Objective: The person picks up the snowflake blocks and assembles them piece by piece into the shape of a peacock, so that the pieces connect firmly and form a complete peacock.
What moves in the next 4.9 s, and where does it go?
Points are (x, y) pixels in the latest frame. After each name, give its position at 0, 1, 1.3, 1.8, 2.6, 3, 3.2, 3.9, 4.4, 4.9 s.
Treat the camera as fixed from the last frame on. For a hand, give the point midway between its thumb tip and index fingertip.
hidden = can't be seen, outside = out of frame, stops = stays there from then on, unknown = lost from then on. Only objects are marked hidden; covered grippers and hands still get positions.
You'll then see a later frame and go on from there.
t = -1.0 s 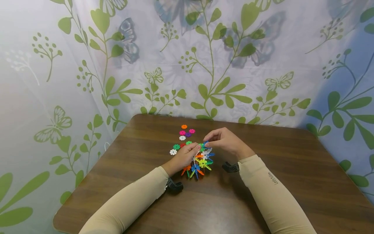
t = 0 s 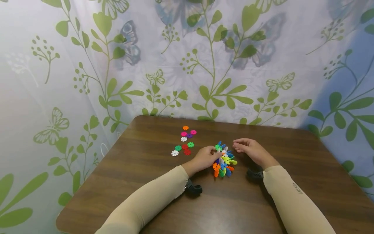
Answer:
multicolored snowflake block assembly: (224, 160) (237, 159) (241, 158) (242, 155) stops
white snowflake block: (175, 153) (175, 153) (175, 153) (175, 153) (176, 153) (177, 156) (180, 156) (192, 152) stops
red snowflake block: (187, 152) (187, 152) (187, 152) (187, 153) (187, 153) (191, 161) (191, 161) (200, 150) (199, 149) (198, 152)
left hand: (222, 153) (233, 155) (236, 153) (199, 151) (180, 153) (183, 156) (186, 158) (196, 152) stops
right hand: (237, 144) (248, 145) (254, 144) (255, 139) (192, 157) (194, 162) (193, 162) (201, 149) (202, 145) (200, 149)

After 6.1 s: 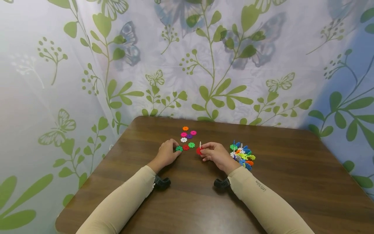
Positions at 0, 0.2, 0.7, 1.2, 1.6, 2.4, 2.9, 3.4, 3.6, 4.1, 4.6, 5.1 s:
white snowflake block: (200, 145) (201, 146) (202, 145) (201, 145) (201, 145) (201, 144) (207, 145) (210, 145) (210, 145) (210, 146) (212, 143) (212, 143)
red snowflake block: (199, 151) (199, 151) (198, 149) (198, 150) (197, 150) (197, 148) (201, 148) (204, 146) (204, 146) (204, 146) (206, 143) (206, 142)
dark green snowflake block: (179, 149) (181, 150) (193, 153) (193, 152) (192, 151) (192, 149) (196, 145) (201, 142) (202, 142) (201, 142) (203, 138) (204, 138)
light green snowflake block: (192, 145) (192, 145) (192, 145) (192, 145) (192, 145) (192, 145) (192, 145) (192, 145) (192, 145) (193, 146) (199, 141) (201, 143)
left hand: (182, 150) (184, 151) (195, 155) (195, 154) (195, 153) (195, 151) (192, 146) (190, 148) (194, 146) (196, 146) (201, 143) (202, 145)
right hand: (203, 150) (203, 151) (203, 149) (203, 149) (202, 149) (202, 147) (203, 147) (208, 145) (208, 145) (207, 145) (209, 142) (210, 142)

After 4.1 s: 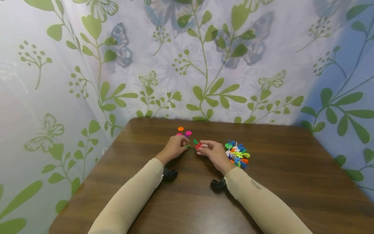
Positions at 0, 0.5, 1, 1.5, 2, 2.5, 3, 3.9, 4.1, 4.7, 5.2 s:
white snowflake block: (205, 146) (207, 143) (206, 143) (206, 142) (205, 143) (206, 142) (206, 142) (202, 144) (199, 145) (187, 138) (178, 137)
light green snowflake block: (188, 146) (194, 141) (195, 144) (196, 144) (196, 145) (196, 145) (197, 144) (191, 148) (189, 148) (183, 149) (176, 147)
left hand: (191, 146) (196, 144) (197, 145) (197, 146) (198, 148) (198, 146) (199, 146) (201, 145) (201, 147) (189, 140) (179, 138)
right hand: (202, 145) (204, 142) (204, 142) (204, 141) (203, 143) (204, 141) (205, 142) (200, 144) (198, 146) (197, 145) (185, 152)

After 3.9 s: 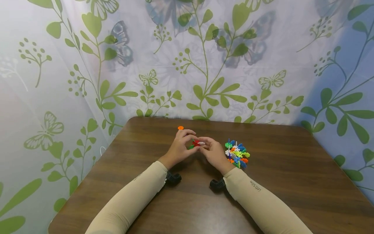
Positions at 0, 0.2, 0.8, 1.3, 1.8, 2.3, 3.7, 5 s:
white snowflake block: (202, 143) (199, 144) (187, 137) (178, 136) (178, 137) (182, 139) (185, 141) (188, 144)
red snowflake block: (196, 143) (194, 144) hidden hidden hidden (181, 144) (184, 147) (187, 150)
light green snowflake block: (191, 147) (189, 147) (183, 148) (176, 146) (176, 146) (180, 150) (184, 152) (186, 155)
red snowflake block: hidden hidden hidden (182, 148) (184, 155) (191, 145) (191, 142) (193, 145)
left hand: (201, 145) (201, 146) (189, 139) (179, 137) (180, 137) (184, 140) (188, 142) (190, 146)
right hand: (200, 143) (198, 145) (197, 144) (185, 151) (186, 156) (193, 145) (193, 143) (194, 146)

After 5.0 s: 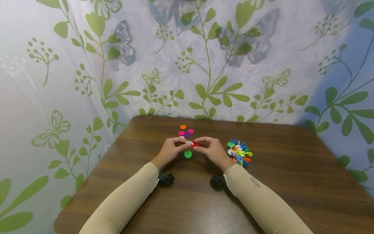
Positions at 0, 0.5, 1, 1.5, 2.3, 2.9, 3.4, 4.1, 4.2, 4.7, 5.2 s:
multicolored snowflake block assembly: (239, 153) (239, 153) (239, 153) (239, 153) (240, 154) (238, 154) (234, 153) (225, 153) (223, 153) (217, 152) (217, 151)
white snowflake block: (190, 144) (192, 145) (193, 145) (198, 147) (208, 149) (208, 149) (208, 150) (206, 148) stops
light green snowflake block: (188, 154) (191, 156) (193, 156) (197, 158) (208, 159) (207, 160) (207, 160) (206, 158) stops
red snowflake block: (195, 144) (197, 146) (198, 147) (203, 149) (214, 151) (213, 151) (213, 151) (212, 149) stops
left hand: (193, 145) (195, 147) (196, 147) (201, 149) (212, 151) (211, 152) (211, 152) (210, 150) stops
right hand: (197, 145) (199, 147) (200, 147) (215, 140) (255, 153) (250, 153) (244, 148) (232, 145) (231, 144) (223, 143) (223, 142)

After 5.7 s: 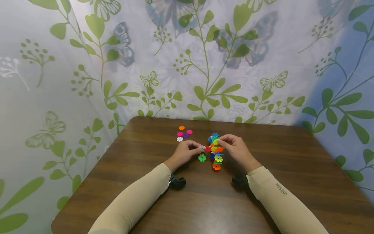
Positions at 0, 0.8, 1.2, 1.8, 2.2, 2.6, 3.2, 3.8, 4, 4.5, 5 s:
right hand: (220, 142) (222, 147) (219, 152) (222, 149) stops

